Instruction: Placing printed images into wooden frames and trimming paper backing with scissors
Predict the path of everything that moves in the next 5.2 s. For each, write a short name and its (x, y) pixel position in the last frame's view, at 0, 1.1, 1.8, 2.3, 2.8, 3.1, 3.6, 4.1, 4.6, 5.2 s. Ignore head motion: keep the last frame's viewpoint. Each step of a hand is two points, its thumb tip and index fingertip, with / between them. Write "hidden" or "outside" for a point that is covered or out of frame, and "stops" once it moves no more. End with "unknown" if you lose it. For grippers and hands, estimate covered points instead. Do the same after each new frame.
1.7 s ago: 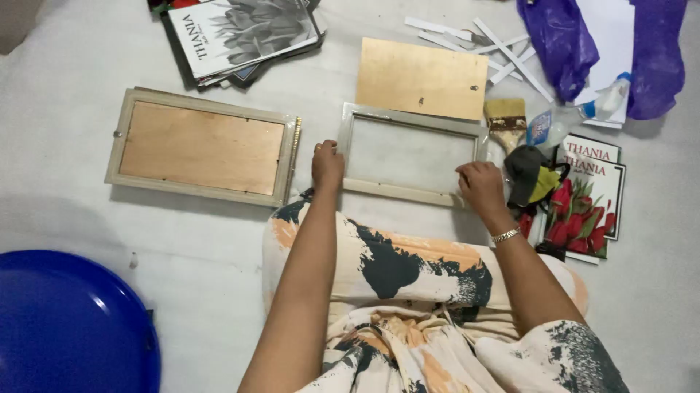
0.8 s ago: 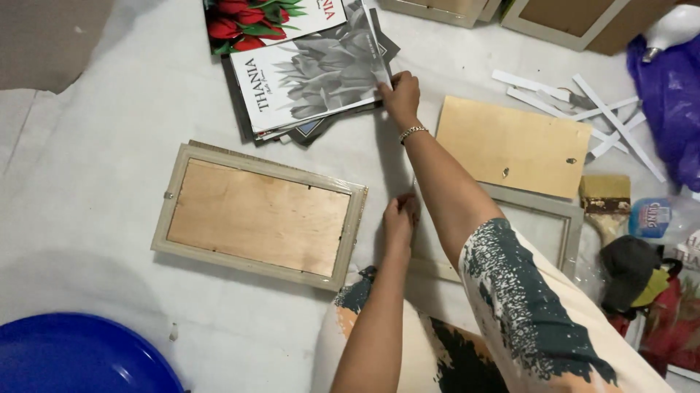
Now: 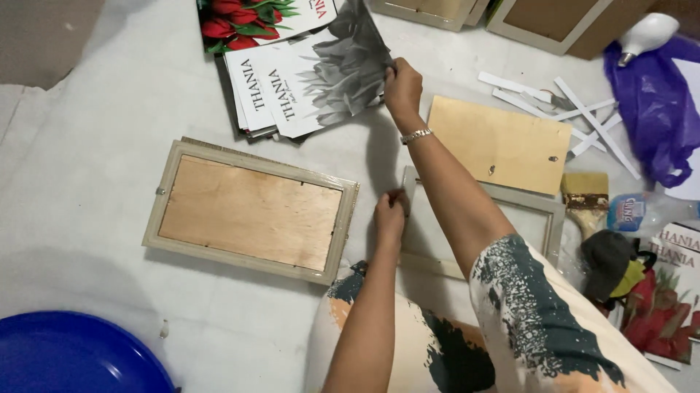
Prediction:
black-and-white THANIA tulip print: (326, 76) (364, 86) (291, 43) (292, 59) stops
black-and-white THANIA tulip print: (252, 87) (252, 87) (252, 87) (284, 88) (301, 97) (312, 106) (417, 87) (474, 224) (479, 258) (457, 242)
left hand: (399, 199)/(404, 193) (371, 175)/(378, 170) (391, 174)/(401, 170) (395, 175)/(404, 175) (395, 178)/(402, 177) (398, 175)/(399, 175) (394, 179)/(396, 183) (400, 193)/(388, 185) (394, 209)/(378, 203) (375, 203)/(366, 198)
right hand: (390, 70)/(389, 68) (428, 129)/(430, 123) (366, 60)/(374, 48) (379, 76)/(385, 84) (403, 75)/(401, 82) (404, 93)/(409, 90) (533, 71)/(530, 69) (474, 246)/(482, 236) (488, 244)/(506, 230) (464, 253)/(486, 242)

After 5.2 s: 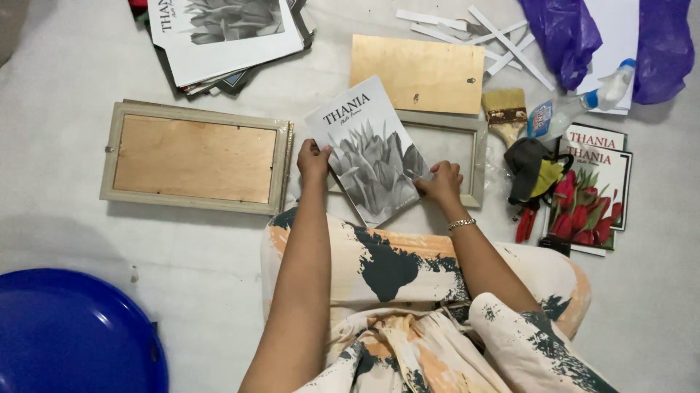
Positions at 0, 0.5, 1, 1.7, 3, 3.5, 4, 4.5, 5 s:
black-and-white THANIA tulip print: (369, 151) (373, 102) (363, 94) (360, 97) (247, 77) (249, 117) (258, 118) (316, 99) (412, 154)
black-and-white THANIA tulip print: hidden hidden hidden hidden (376, 110) (346, 35) (215, 21) (203, 40) (203, 40)
left hand: (328, 147)/(319, 143) (320, 133)/(320, 138) (337, 148)/(327, 143) (323, 142)/(321, 145) (291, 151)/(280, 160) (303, 155)/(286, 159) (327, 145)/(326, 138) (338, 140)/(332, 138) (338, 171)/(329, 161)
right hand: (414, 183)/(434, 171) (429, 129)/(427, 126) (405, 137)/(404, 130) (403, 139)/(409, 142) (408, 152)/(419, 150) (429, 67)/(434, 58) outside/(326, 4) (356, 121)/(362, 112) (461, 176)/(466, 168)

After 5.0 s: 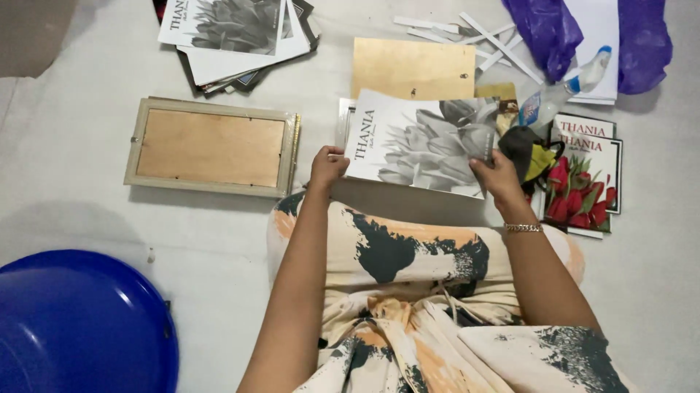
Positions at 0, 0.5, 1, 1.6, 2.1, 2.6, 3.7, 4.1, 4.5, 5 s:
black-and-white THANIA tulip print: (421, 142) (415, 124) (379, 137) (370, 162) (362, 159) (414, 138) (409, 158) stops
left hand: (349, 160)/(341, 152) (340, 153)/(350, 141) (321, 146)/(320, 125) (325, 156)/(320, 134) (321, 143)/(313, 136) (337, 122)/(320, 107) (349, 165)/(357, 145) (346, 168)/(347, 147) stops
right hand: (469, 162)/(475, 154) (470, 142)/(478, 133) (478, 155)/(474, 138) (431, 199)/(433, 151) (400, 194)/(390, 185) (486, 143)/(487, 143) (460, 169)/(472, 150) (459, 170)/(459, 154) stops

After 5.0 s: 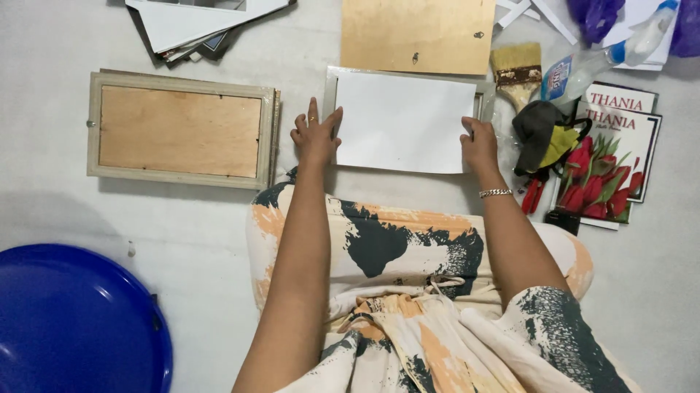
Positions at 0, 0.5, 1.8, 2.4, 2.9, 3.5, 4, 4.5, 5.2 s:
left hand: (337, 140)/(340, 110) (335, 143)/(338, 113) (382, 173)/(383, 149) (372, 151)/(373, 148) (371, 150)/(372, 149) (367, 150)/(368, 151) (371, 148)/(371, 145) (363, 147)/(367, 148) (364, 150)/(361, 146)
right hand: (461, 139)/(462, 120) (433, 144)/(439, 121) (399, 176)/(406, 156) (412, 163)/(405, 157) (410, 164)/(410, 158) (403, 159)/(402, 153) (409, 158)/(411, 154) (423, 160)/(417, 156) (418, 155)/(421, 153)

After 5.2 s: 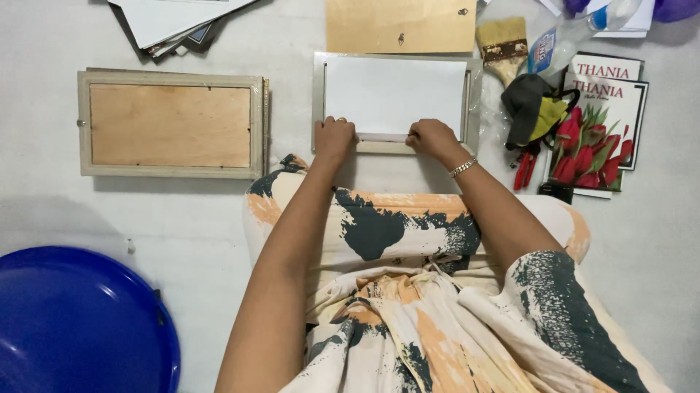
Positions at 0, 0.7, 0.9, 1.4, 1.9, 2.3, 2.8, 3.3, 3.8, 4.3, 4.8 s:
left hand: (354, 139)/(351, 135) (340, 136)/(327, 129) (335, 135)/(322, 124) (347, 129)/(347, 126) (361, 150)/(379, 135) (366, 157)/(381, 132) (349, 141)/(347, 134) (350, 151)/(363, 134) (358, 154)/(369, 136) (354, 141)/(365, 135) (345, 133)/(346, 133)
right hand: (409, 141)/(412, 139) (438, 137)/(443, 141) (441, 138)/(449, 141) (429, 137)/(430, 134) (423, 147)/(397, 132) (419, 144)/(394, 132) (435, 144)/(421, 142) (431, 148)/(420, 137) (407, 142)/(396, 139) (379, 142)/(379, 140) (431, 132)/(428, 137)

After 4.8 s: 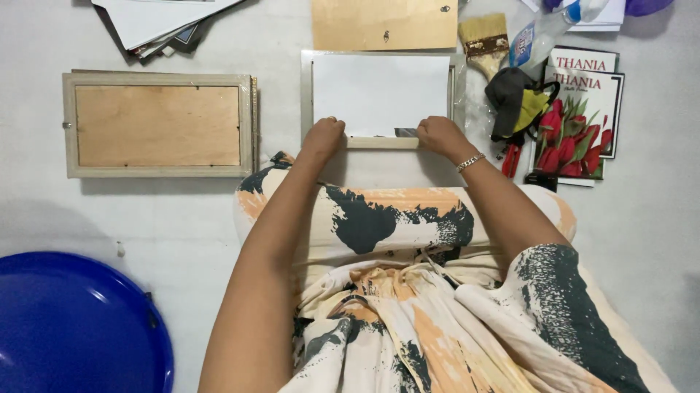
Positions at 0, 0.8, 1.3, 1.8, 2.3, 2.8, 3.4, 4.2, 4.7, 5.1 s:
left hand: (337, 131)/(338, 131) (368, 114)/(383, 83) (372, 114)/(375, 70) (375, 114)/(373, 69) (344, 69)/(349, 42) (352, 56)/(354, 57) (347, 61)/(349, 59) (348, 76)/(357, 62) (344, 80)/(347, 63) (331, 79)/(326, 62)
right hand: (423, 128)/(420, 134) (433, 137)/(433, 134) (407, 64)/(400, 48) (409, 65)/(407, 54) (412, 57)/(412, 57) (395, 48)/(393, 47) (407, 61)/(406, 60) (409, 73)/(404, 61) (394, 86)/(383, 62) (395, 88)/(384, 63)

